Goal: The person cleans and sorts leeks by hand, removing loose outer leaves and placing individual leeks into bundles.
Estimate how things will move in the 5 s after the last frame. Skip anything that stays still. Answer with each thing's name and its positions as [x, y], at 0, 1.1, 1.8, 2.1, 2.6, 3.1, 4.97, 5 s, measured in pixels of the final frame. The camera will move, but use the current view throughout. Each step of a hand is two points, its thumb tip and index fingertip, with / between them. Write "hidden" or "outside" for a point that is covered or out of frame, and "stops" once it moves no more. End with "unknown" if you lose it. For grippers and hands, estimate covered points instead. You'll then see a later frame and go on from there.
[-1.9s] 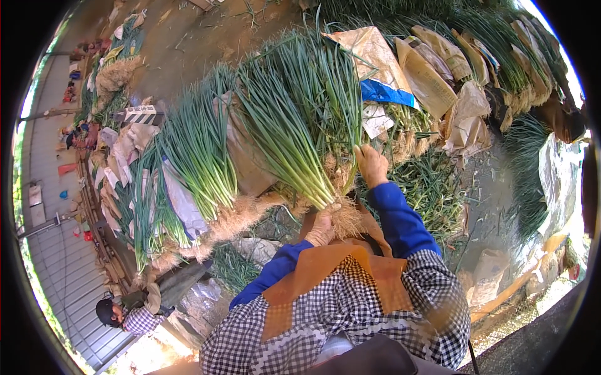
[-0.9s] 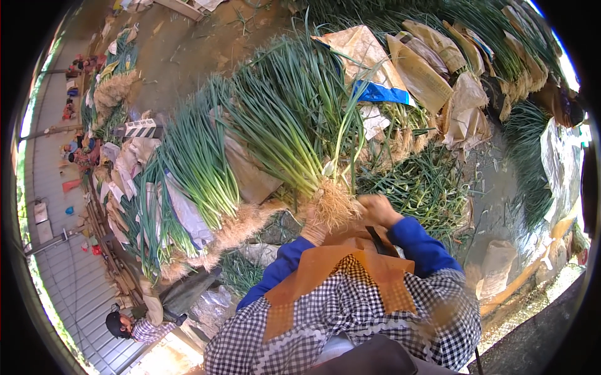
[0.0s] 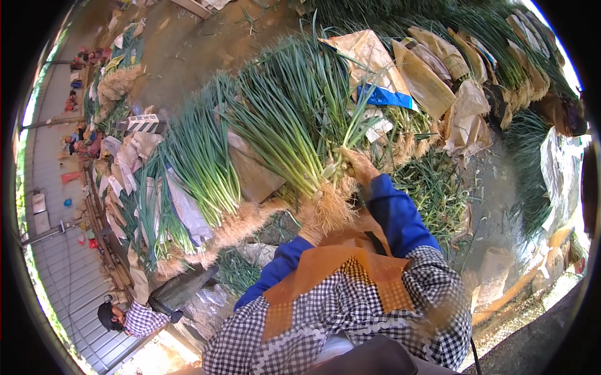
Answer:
large bunch of leeks: [285, 145] [282, 146] [280, 147] [283, 146] [276, 138] [273, 133] [142, 176] [154, 182]
left hand: [321, 190]/[331, 184] [317, 189]/[325, 183] [317, 190]/[324, 183] [316, 192]/[323, 189] [301, 186]/[313, 179] [297, 193]/[299, 182] [177, 202]/[183, 191] [188, 205]/[194, 198]
right hand: [344, 150]/[336, 157] [356, 194]/[355, 202] [363, 192]/[360, 193] [331, 196]/[326, 190] [378, 222]/[387, 217] [320, 209]/[322, 212] [350, 186]/[354, 180] [351, 187]/[354, 183]

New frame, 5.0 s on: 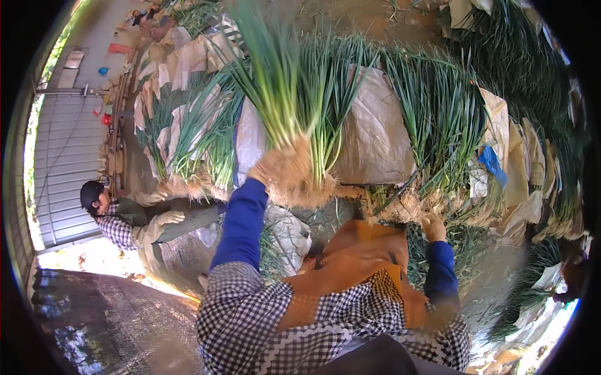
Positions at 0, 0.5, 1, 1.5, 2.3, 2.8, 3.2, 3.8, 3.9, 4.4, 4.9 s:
large bunch of leeks: [280, 94] [297, 121] [314, 118] [353, 119] stops
small bunch of leeks: hidden hidden hidden hidden [457, 143] [443, 161] [430, 149] [443, 163] [450, 168] [426, 158] [422, 159]
brown woven sack: [374, 131] [374, 131] [374, 131] [374, 131] [358, 122] [403, 144] stops
left hand: [289, 141]/[300, 139] [320, 184]/[322, 177] [318, 179]/[316, 160] [385, 182]/[401, 175] [334, 173]/[339, 168] [428, 220]/[431, 217] [409, 201]/[415, 205] [426, 220]/[427, 217] [431, 222]/[434, 220] [414, 218]/[417, 219] [409, 220]/[412, 220]
right hand: [423, 218]/[425, 216] [409, 214]/[408, 210] [401, 196]/[407, 203] [421, 239]/[424, 236] [454, 184]/[449, 184] [443, 190]/[437, 193] [466, 262]/[465, 261] [449, 198]/[444, 199] [457, 206]/[452, 207] [463, 241]/[468, 235] [426, 222]/[426, 221]

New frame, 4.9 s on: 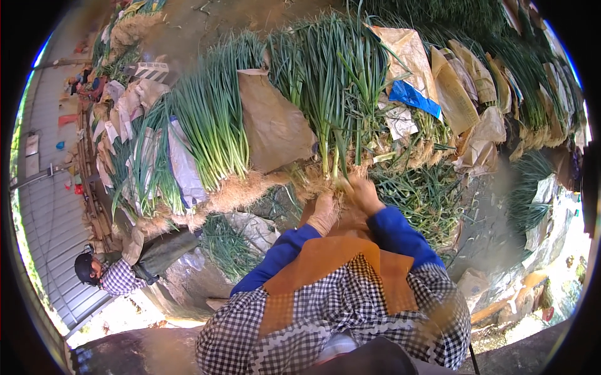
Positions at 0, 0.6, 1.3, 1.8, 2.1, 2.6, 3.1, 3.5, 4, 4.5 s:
small bunch of leeks: [327, 122] [337, 114] [338, 113] [341, 113] [351, 114] [355, 121] [375, 155] [394, 154] [366, 155] [378, 150]
left hand: [334, 186]/[339, 184] [335, 187]/[339, 184] [330, 180]/[336, 177] [334, 183]/[329, 171] [347, 192]/[343, 179] [347, 192]/[343, 180] [340, 179]/[337, 180] [355, 198]/[350, 183] [337, 179]/[330, 178] [347, 191]/[340, 186]
right hand: [350, 182]/[350, 181] [339, 139]/[336, 142] [362, 176]/[366, 174] [381, 200]/[384, 198] [354, 136]/[355, 139] [369, 189]/[370, 197] [413, 216]/[410, 224] [351, 155]/[362, 154] [391, 208]/[394, 220] [342, 157]/[353, 159]

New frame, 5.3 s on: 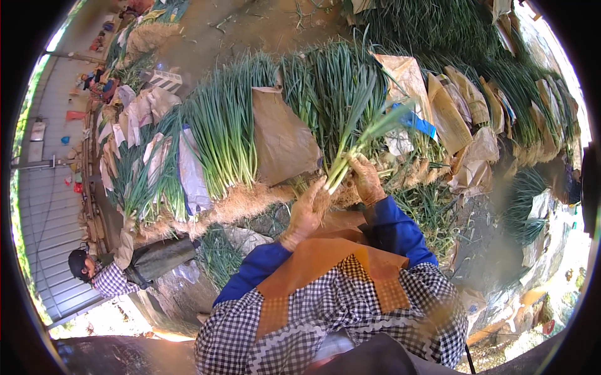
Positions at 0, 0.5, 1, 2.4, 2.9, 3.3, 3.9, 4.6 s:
small bunch of leeks: [352, 142] [330, 146] [317, 152] [277, 149] [268, 159] [270, 160] [273, 154] [325, 153]
thick single leek: hidden hidden hidden hidden hidden [369, 133] [375, 132] [377, 146]
left hand: [332, 200]/[326, 179] [333, 199]/[339, 203] [321, 211]/[323, 212] [303, 196]/[305, 190] [300, 203]/[303, 199] [300, 205]/[304, 198] [300, 201]/[305, 199] [361, 206]/[357, 206]
right hand: [351, 158]/[346, 158] [378, 162]/[375, 166] [369, 119]/[366, 121] [355, 149]/[361, 151] [356, 141]/[362, 111] [385, 188]/[383, 184] [366, 165]/[370, 167] [369, 177]/[371, 187]

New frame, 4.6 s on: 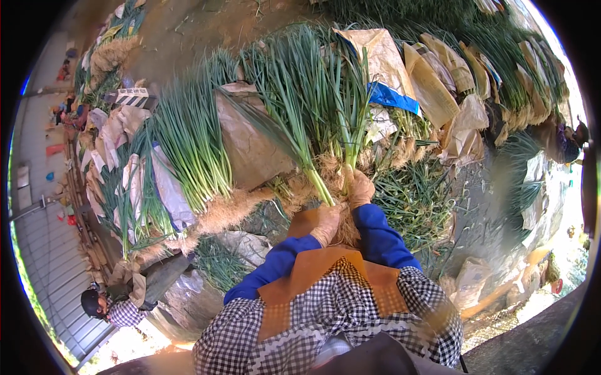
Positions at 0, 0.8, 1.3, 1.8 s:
thick single leek: [353, 136] [336, 136] [313, 131] [302, 134]
thin single leek: hidden [367, 121] [368, 117] [364, 135]
left hand: [345, 201]/[341, 201] [316, 199]/[327, 200] [286, 204]/[303, 187] [323, 201]/[327, 192]
right hand: [350, 169]/[354, 178] [323, 177]/[317, 177] [356, 164]/[360, 164] [357, 158]/[352, 157]

